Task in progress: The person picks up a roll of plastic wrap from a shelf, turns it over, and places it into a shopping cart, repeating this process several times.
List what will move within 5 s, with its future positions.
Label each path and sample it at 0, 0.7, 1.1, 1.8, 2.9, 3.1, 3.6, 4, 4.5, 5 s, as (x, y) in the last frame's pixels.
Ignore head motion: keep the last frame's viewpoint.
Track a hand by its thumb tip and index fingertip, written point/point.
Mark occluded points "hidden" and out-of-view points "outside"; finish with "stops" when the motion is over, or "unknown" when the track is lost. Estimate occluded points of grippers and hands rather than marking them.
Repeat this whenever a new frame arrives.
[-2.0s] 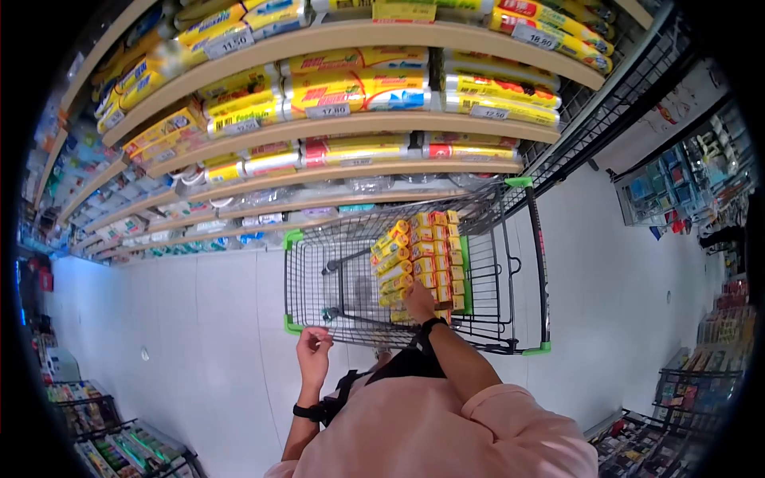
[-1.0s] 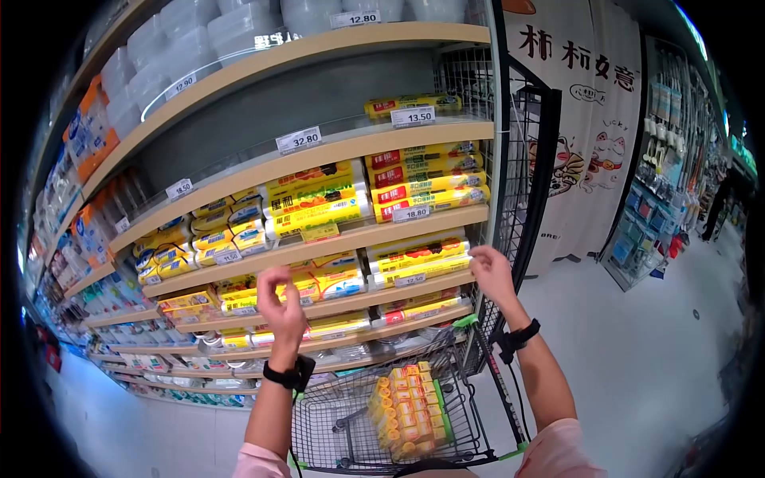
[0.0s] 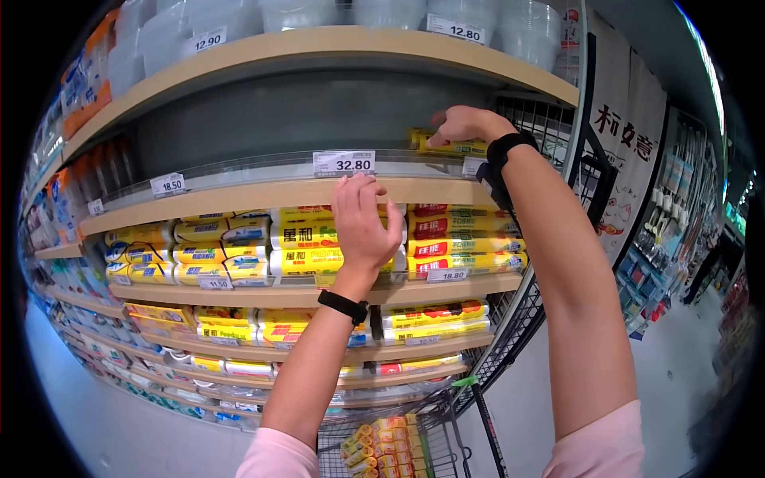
yellow plastic wrap roll: (452, 143) (443, 144) (451, 143) (512, 158) (342, 457) (331, 459) (322, 465) (328, 452) (302, 449) outside
left hand: (389, 201)/(382, 190) (392, 202)/(382, 192) (394, 201)/(381, 192) (379, 323)/(374, 299) outside/(255, 477) (243, 474)/(256, 470) outside outside/(288, 475) (267, 466)/(280, 453) outside
right hand: (434, 147)/(438, 127) (427, 162)/(435, 156) (451, 158)/(445, 135) (518, 205)/(543, 153) (395, 468)/(385, 462) outside/(364, 467) outside/(301, 474) outside/(320, 458) outside/(328, 476) outside

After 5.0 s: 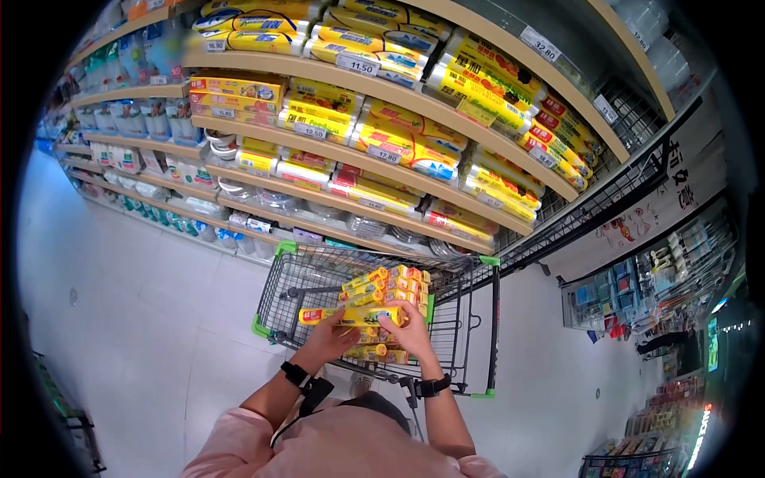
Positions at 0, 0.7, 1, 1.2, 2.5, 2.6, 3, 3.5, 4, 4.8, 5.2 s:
yellow plastic wrap roll: (351, 317) (358, 343) (356, 332) (356, 344) hidden hidden hidden hidden hidden hidden hidden
left hand: (340, 309)/(350, 316) (292, 328)/(295, 330) (285, 329)/(285, 326) (284, 337)/(284, 336) (403, 337)/(406, 344) (415, 337)/(418, 345) (472, 329)/(476, 335) (540, 201)/(540, 185) (580, 114)/(588, 96) (577, 116)/(580, 94) (576, 115)/(580, 94)
right hand: (382, 319)/(389, 306) (366, 341)/(376, 339) (358, 347)/(366, 342) (360, 347)/(364, 344) (446, 353)/(441, 353) (472, 353)/(467, 352) (516, 345)/(510, 341) (587, 265)/(586, 258) (635, 139)/(636, 135) (590, 76)/(590, 70) (571, 73)/(568, 61)

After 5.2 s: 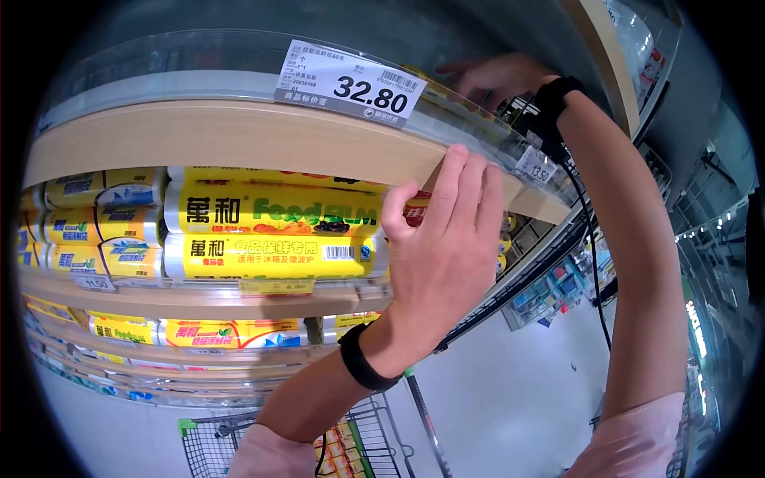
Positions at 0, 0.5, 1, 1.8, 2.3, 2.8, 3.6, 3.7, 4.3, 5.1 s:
yellow plastic wrap roll: (454, 96) (475, 117) (535, 81) (534, 397) outside outside outside outside outside outside
left hand: (483, 224)/(491, 177) (482, 225)/(494, 175) (497, 231)/(508, 178) (522, 456)/(526, 437) outside outside outside outside outside outside
right hand: (455, 100)/(444, 76) (477, 130)/(466, 98) (564, 115)/(569, 87) (592, 421)/(594, 400) (531, 472)/(524, 459) outside outside outside outside outside

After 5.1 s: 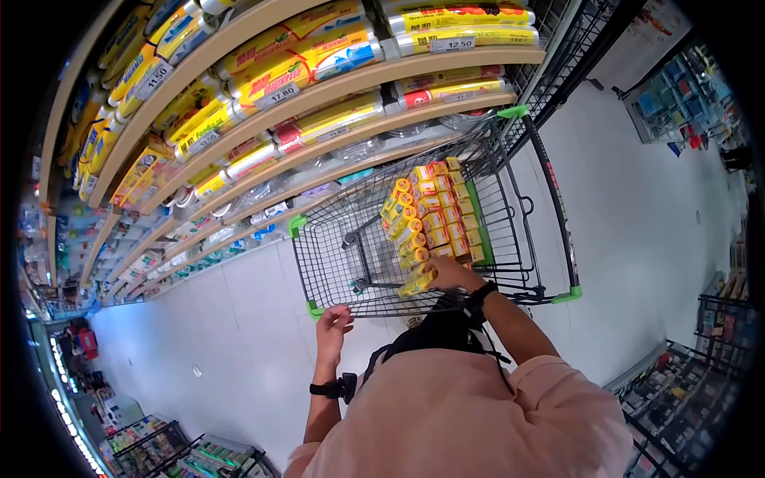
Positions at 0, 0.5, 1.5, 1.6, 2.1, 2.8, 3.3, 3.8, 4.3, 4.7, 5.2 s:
yellow plastic wrap roll: (420, 281) (429, 285) (427, 286) (426, 292) (447, 294) hidden hidden hidden hidden hidden hidden
left hand: (346, 312)/(347, 309) (370, 304)/(372, 301) (340, 341)/(342, 336) (344, 341)/(346, 337) (376, 328)/(379, 326) (503, 279)/(498, 273) outside unknown
right hand: (429, 288)/(430, 270) (444, 293)/(441, 285) (442, 297)/(441, 292) (442, 298)/(444, 294) (455, 296)/(465, 298) (589, 197)/(585, 190) (634, 2)/outside unknown

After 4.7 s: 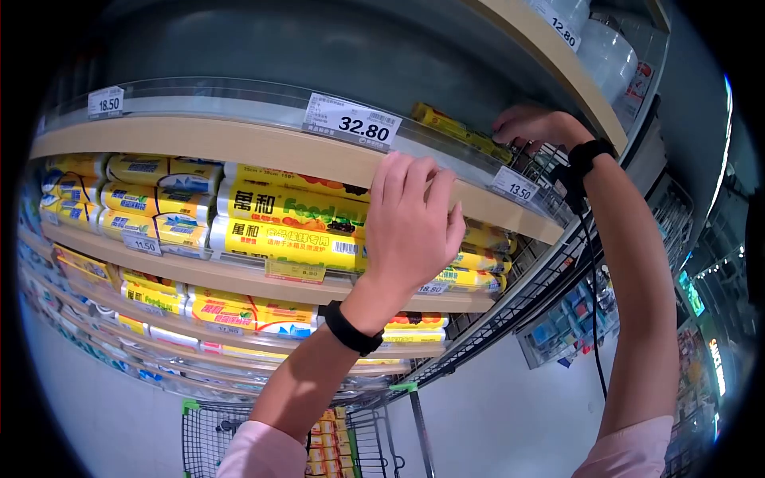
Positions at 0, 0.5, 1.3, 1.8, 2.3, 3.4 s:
yellow plastic wrap roll: (461, 133) (460, 131) (494, 138) (585, 146) (505, 408) outside
left hand: (453, 205)/(450, 180) (442, 200)/(446, 176) (446, 201)/(449, 175) (464, 218)/(461, 185) (441, 453)/(444, 420) outside
right hand: (499, 139)/(499, 130) (464, 144)/(465, 127) (497, 151)/(493, 136) (604, 194)/(621, 147) (554, 470)/(561, 436) outside

